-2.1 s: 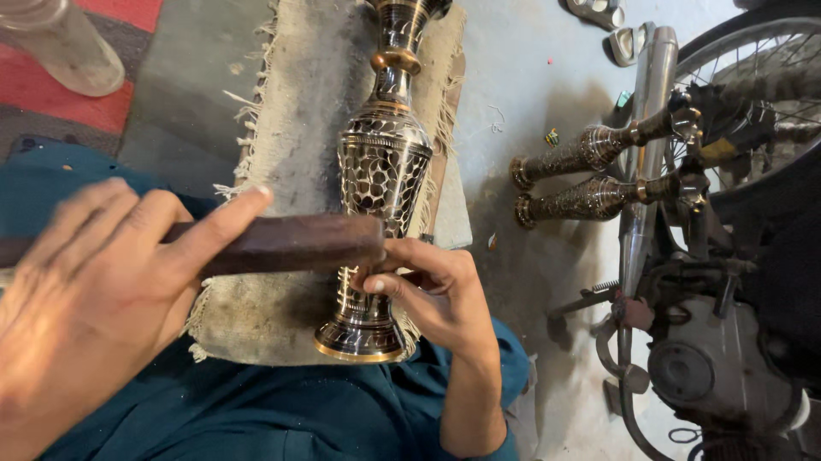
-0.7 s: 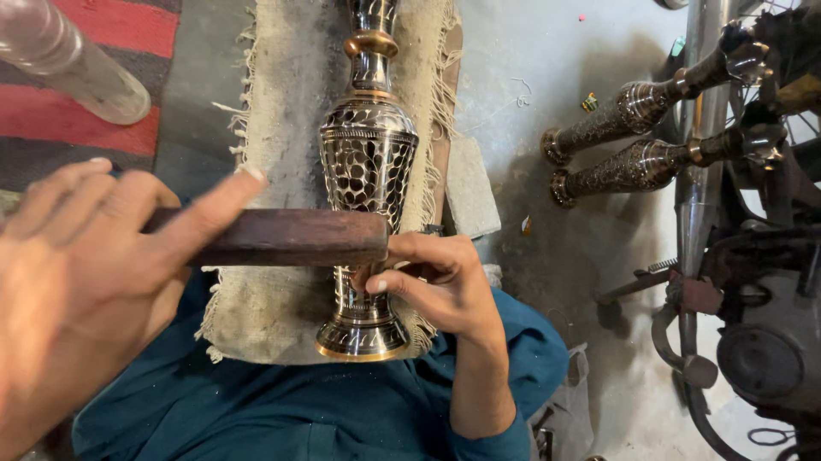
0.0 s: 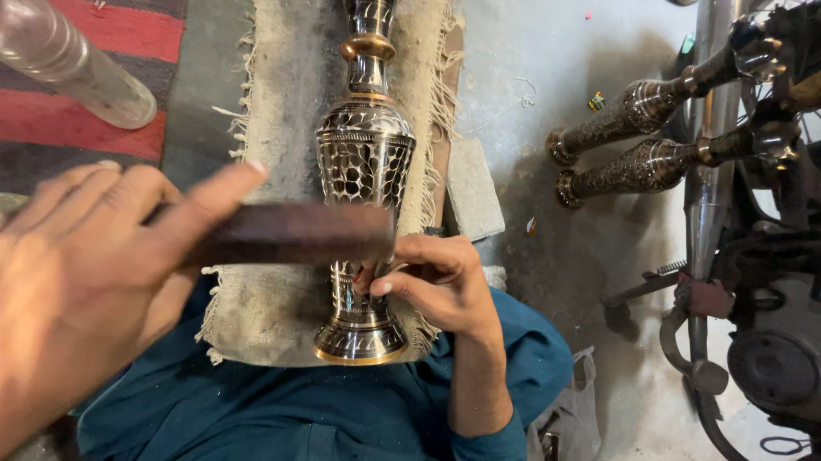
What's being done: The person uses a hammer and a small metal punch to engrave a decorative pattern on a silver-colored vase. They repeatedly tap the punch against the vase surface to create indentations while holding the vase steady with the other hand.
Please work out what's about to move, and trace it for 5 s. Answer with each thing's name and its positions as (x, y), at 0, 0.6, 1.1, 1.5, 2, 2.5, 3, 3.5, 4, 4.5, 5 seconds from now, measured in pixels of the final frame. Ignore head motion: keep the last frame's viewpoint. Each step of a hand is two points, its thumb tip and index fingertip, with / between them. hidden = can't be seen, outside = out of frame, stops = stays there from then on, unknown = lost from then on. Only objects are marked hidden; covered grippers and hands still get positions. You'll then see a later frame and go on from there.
dark wooden mallet stick: (237, 234) (245, 234) (186, 185) (232, 193) (200, 219) (231, 205) (251, 260) (271, 275) (271, 273) (268, 261) (275, 256)
small metal punch: hidden hidden (435, 249) (454, 259) (463, 247) (400, 265) (369, 263) (374, 260) (380, 263) (385, 266) (387, 263)
engraved silver vase with gold trim: (364, 166) (364, 166) (364, 166) (364, 166) (381, 161) (369, 170) stops
left hand: (187, 265)/(248, 166) (191, 251)/(265, 161) (189, 233)/(196, 131) (257, 245)/(264, 193) (421, 352)/(436, 330) (250, 248)/(237, 229) (258, 305)/(232, 257) (262, 317)/(247, 242) (248, 310)/(264, 219) (253, 304)/(252, 204) (255, 305)/(271, 211)
right hand: (376, 289)/(370, 263) (376, 292)/(373, 272) (439, 252)/(436, 231) (455, 260)/(457, 240) (463, 249)/(469, 214) (399, 284)/(394, 255) (371, 286)/(369, 255) (377, 281)/(378, 251) (380, 280)/(379, 252) stops

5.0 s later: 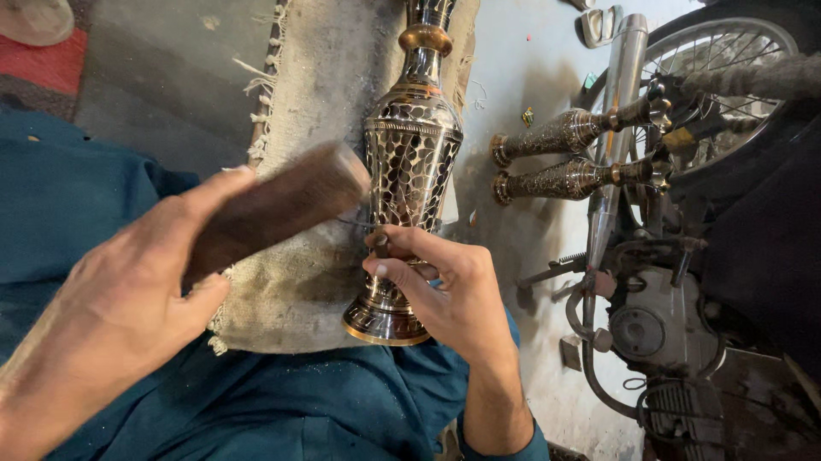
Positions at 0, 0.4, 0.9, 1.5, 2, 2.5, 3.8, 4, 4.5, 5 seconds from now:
dark wooden mallet stick: (233, 230) (241, 236) (233, 215) (230, 230) (220, 212) (229, 221) (191, 198) (182, 206) (177, 196) (173, 223)
small metal punch: (381, 246) (382, 246) (384, 248) (384, 255) (382, 247) (379, 246) (365, 248) (365, 246) (366, 250) (357, 258)
left hand: (215, 285)/(248, 181) (216, 280)/(242, 173) (206, 282)/(242, 171) (211, 265)/(244, 161) (209, 266)/(229, 159) (195, 261)/(242, 167) (186, 268)/(246, 148) (154, 259)/(223, 139) (149, 250)/(234, 145) (136, 244)/(227, 151)
right hand: (378, 264)/(377, 236) (381, 265)/(377, 237) (383, 266)/(379, 238) (383, 269)/(381, 239) (380, 267)/(380, 235) (379, 266)/(378, 235) (364, 270)/(361, 245) (362, 268)/(357, 245) (362, 270)/(357, 248) (356, 273)/(353, 254)

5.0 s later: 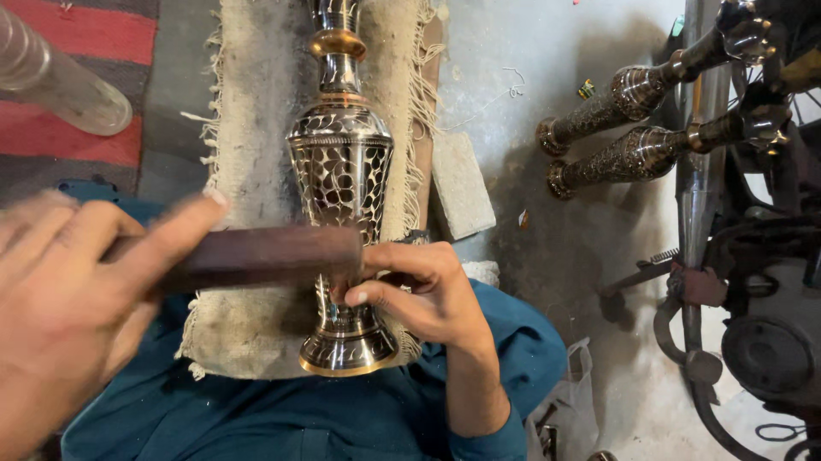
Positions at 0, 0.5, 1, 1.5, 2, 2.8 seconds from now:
dark wooden mallet stick: (205, 260) (198, 255) (150, 250) (125, 320) (161, 297) (224, 306)
small metal punch: (351, 279) (355, 275) (444, 249) (447, 280) (473, 287) (377, 271)
engraved silver vase with gold trim: (340, 173) (340, 173) (340, 173) (340, 173) (359, 167) (387, 174)
left hand: (151, 283)/(198, 195) (139, 277)/(204, 186) (127, 308)/(150, 219) (272, 325)/(279, 280) (405, 362)/(420, 340) (226, 343)/(224, 306)
right hand: (351, 295)/(347, 276) (350, 298)/(344, 268) (446, 249)/(445, 231) (445, 284)/(444, 261) (472, 283)/(481, 258) (375, 294)/(369, 260)

